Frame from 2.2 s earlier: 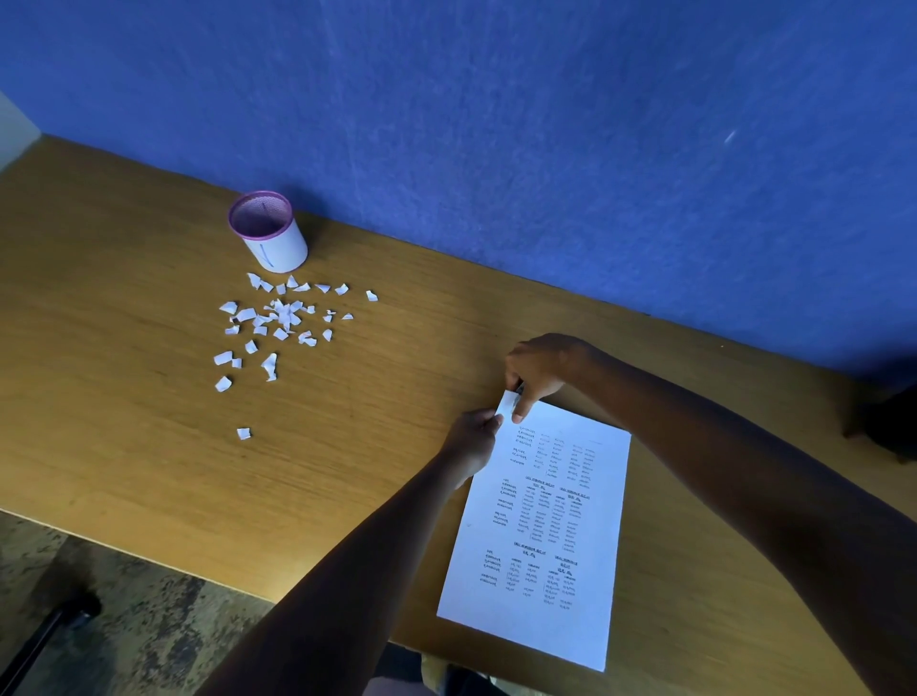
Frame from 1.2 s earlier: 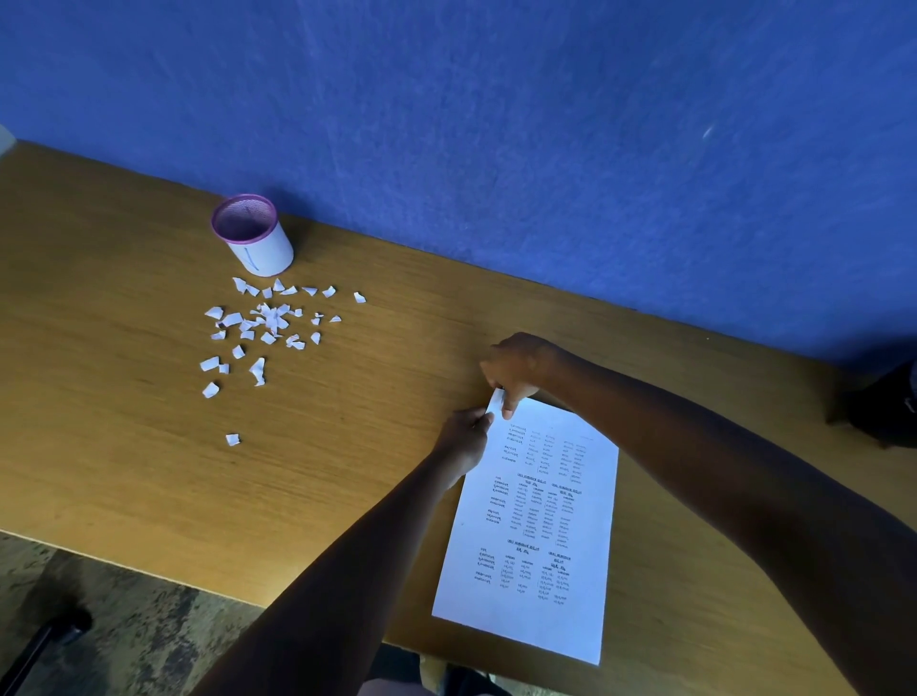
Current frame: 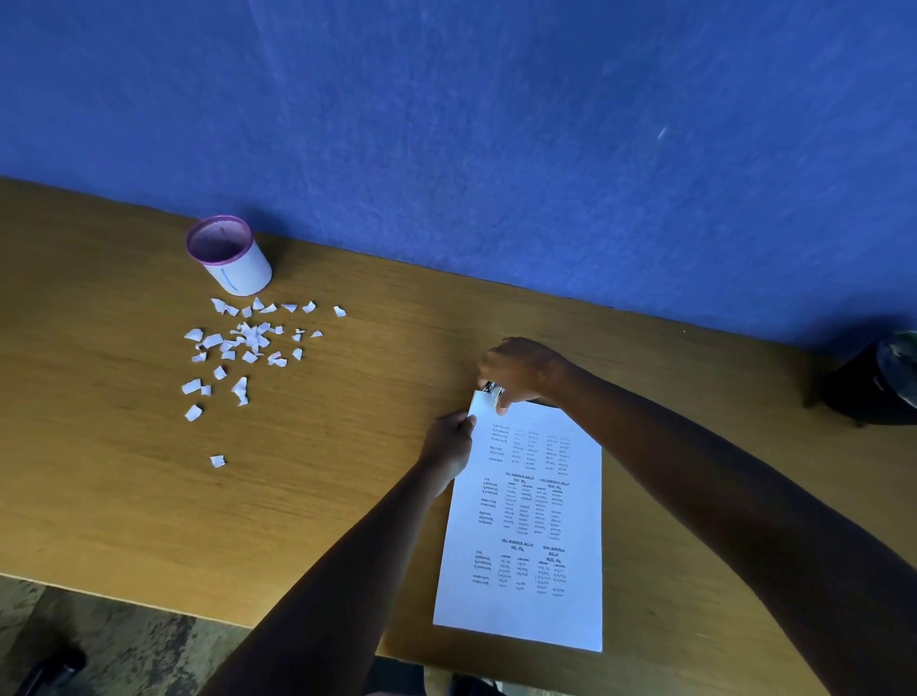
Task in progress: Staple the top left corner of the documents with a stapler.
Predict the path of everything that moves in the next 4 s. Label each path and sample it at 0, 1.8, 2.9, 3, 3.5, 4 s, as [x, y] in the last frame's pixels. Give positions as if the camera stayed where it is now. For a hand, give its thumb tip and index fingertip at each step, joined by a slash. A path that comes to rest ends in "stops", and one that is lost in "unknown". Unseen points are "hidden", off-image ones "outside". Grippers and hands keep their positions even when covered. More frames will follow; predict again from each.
printed paper documents: [523, 514] [531, 516] [554, 527] [553, 530] [556, 523] [564, 524]
small metal stapler: [490, 385] [712, 474] stops
left hand: [471, 417]/[481, 431] [475, 422]/[490, 429] [528, 417]/[525, 397] [523, 407]/[513, 377] [533, 399]/[524, 404] [534, 398]/[528, 403]
right hand: [500, 411]/[492, 388] [659, 441]/[706, 450] [541, 406]/[553, 432] [540, 406]/[539, 421] [546, 415]/[539, 400] [551, 418]/[542, 403]

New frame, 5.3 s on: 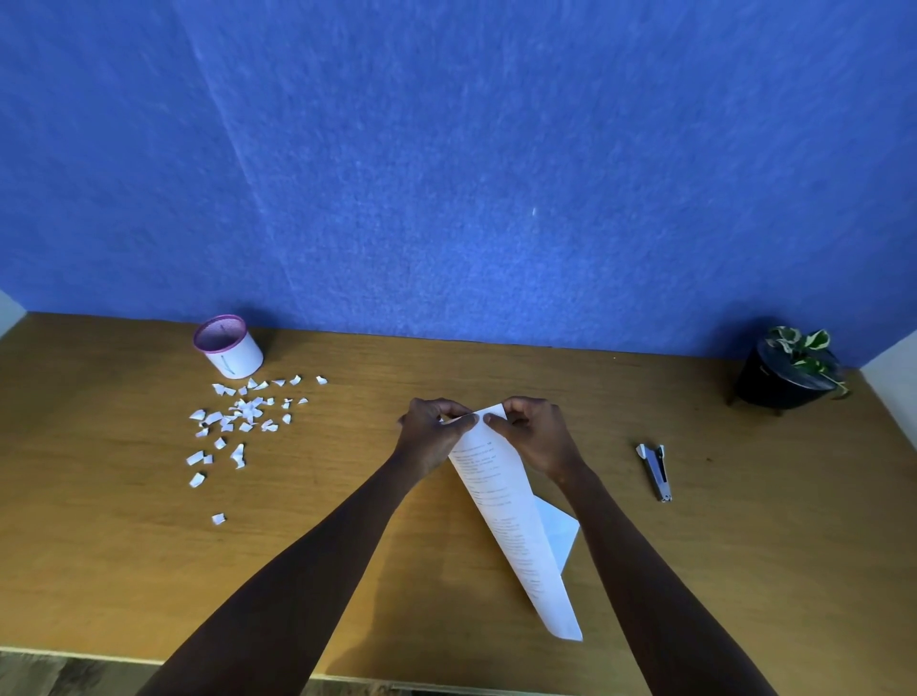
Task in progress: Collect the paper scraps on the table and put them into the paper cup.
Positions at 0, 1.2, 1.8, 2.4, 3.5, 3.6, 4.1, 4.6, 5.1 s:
printed paper documents: [513, 514] [495, 433] [469, 411] [453, 419] [440, 411] stops
left hand: [475, 416]/[476, 421] [470, 401]/[472, 398] [421, 378]/[427, 376] [398, 440]/[405, 432] [407, 455]/[387, 433] [410, 458]/[389, 435] [410, 492]/[383, 468] [319, 491]/[297, 460] [253, 455]/[216, 413]
right hand: [490, 417]/[493, 424] [487, 355]/[512, 344] [514, 417]/[513, 407] [495, 412]/[504, 406] [461, 461]/[475, 424] [463, 460]/[478, 423] [471, 480]/[481, 443] [398, 467]/[400, 433] [314, 450]/[336, 403]

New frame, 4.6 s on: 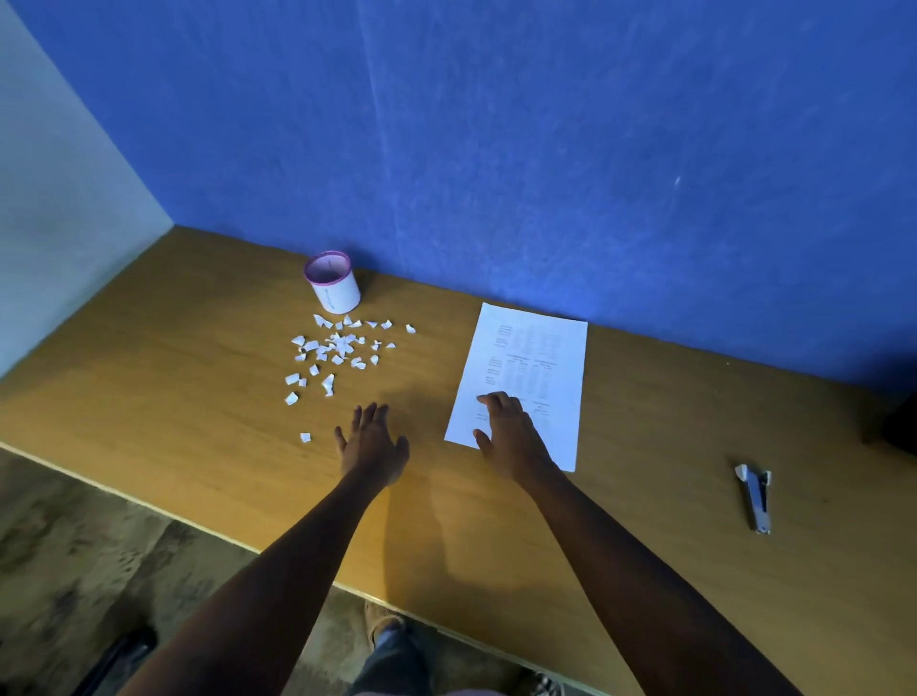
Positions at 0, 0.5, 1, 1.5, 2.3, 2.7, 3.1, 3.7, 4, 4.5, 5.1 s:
white paper scraps: [338, 347] [338, 347] [338, 346] [330, 360] [320, 364] [317, 361] [315, 362] [320, 369] [333, 372] [319, 380] [305, 411]
left hand: [395, 433]/[379, 399] [340, 386]/[314, 341] unknown
right hand: [472, 427]/[479, 394] [394, 394]/[420, 353] [353, 355]/[390, 317] [341, 361]/[340, 348] [369, 356]/[368, 360] [361, 327]/[363, 326] [318, 263]/[327, 265] [345, 284]/[346, 285] [372, 355]/[381, 337] [328, 393]/[334, 372] [358, 413]/[343, 402]

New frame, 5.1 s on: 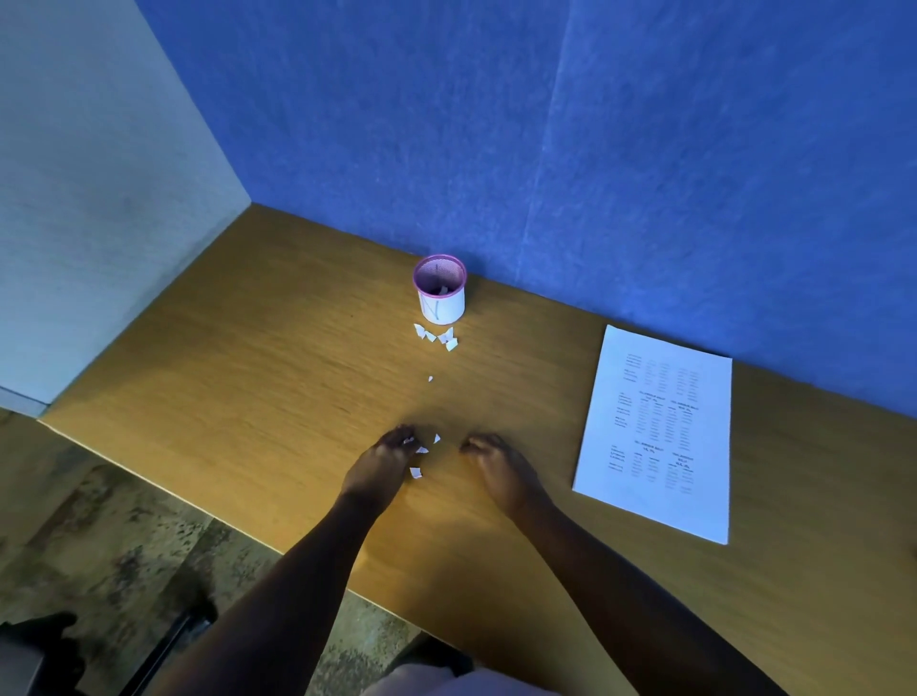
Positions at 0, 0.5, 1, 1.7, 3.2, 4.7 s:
white paper scraps: [421, 446] [423, 438] [431, 278] [462, 317] [427, 338] [437, 473]
left hand: [400, 459]/[423, 441] [415, 431]/[419, 436] [425, 284]/[424, 289] [394, 282]/[409, 280] [427, 372]/[429, 334] [383, 413]/[397, 413]
right hand: [480, 454]/[460, 437] [482, 463]/[476, 446] [476, 448]/[472, 452] [461, 313]/[460, 319] [455, 362]/[442, 333] [444, 470]/[442, 473]

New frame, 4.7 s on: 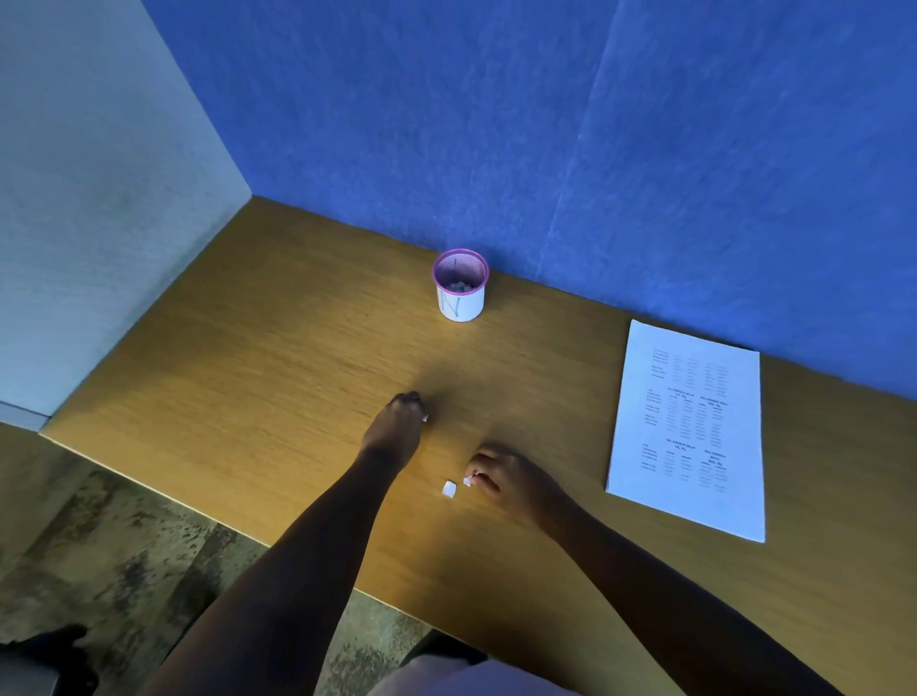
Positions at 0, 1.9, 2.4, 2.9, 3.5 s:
white paper scraps: [467, 478] [503, 405] [496, 396] [462, 271] [462, 273]
left hand: [407, 416]/[421, 416] [446, 499]/[454, 479] [468, 450]/[459, 446] [455, 270]/[455, 269] [435, 279]/[442, 269]
right hand: [474, 474]/[472, 477] [499, 406]/[497, 409] [491, 395]/[492, 395] [490, 327]/[489, 332] [472, 265]/[468, 263]

